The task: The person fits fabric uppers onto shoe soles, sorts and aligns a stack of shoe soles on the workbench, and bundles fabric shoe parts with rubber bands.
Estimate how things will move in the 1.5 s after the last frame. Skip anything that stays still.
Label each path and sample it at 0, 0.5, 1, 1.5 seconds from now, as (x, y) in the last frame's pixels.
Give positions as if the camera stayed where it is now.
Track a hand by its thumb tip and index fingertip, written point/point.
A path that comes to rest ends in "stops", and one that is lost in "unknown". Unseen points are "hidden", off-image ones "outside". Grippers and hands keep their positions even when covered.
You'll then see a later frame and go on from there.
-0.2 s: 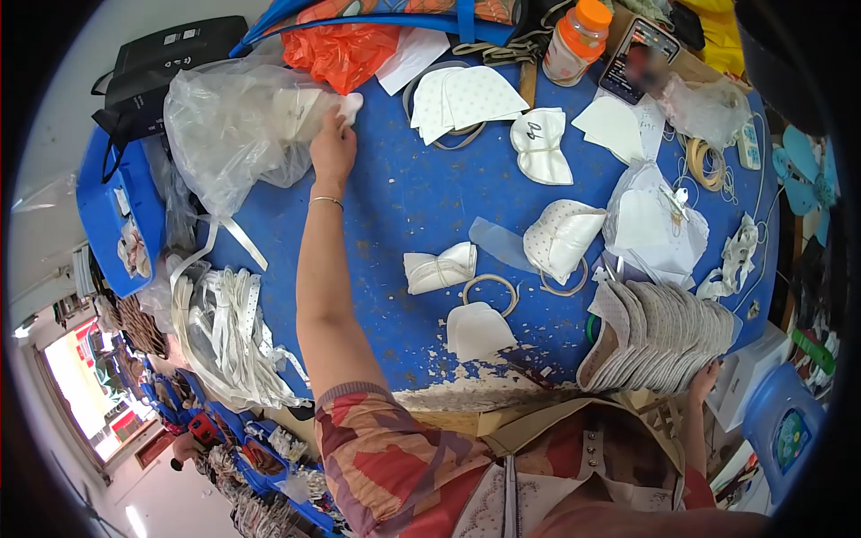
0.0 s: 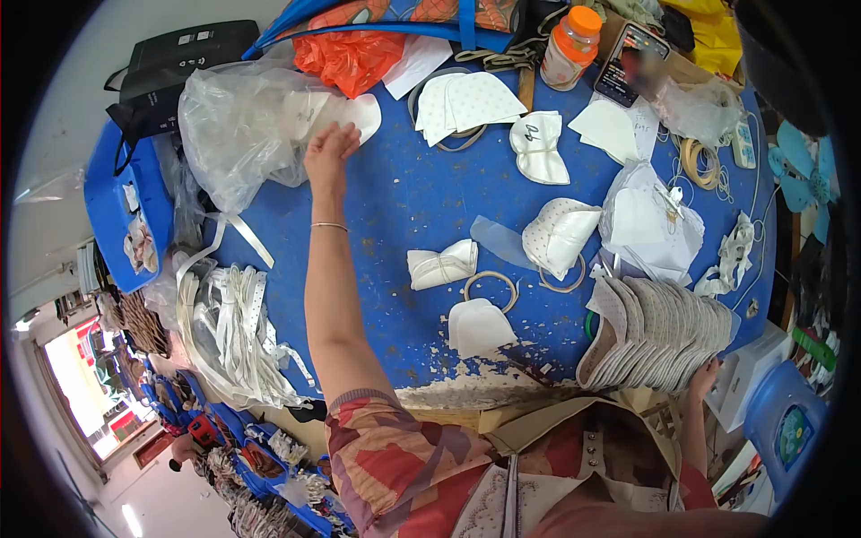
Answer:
white polka-dot fabric piece: (359, 117) (362, 116) (360, 116) (410, 149)
left hand: (344, 136)/(333, 120) (369, 141)/(364, 134) (364, 140)/(365, 142) (385, 170)/(393, 165)

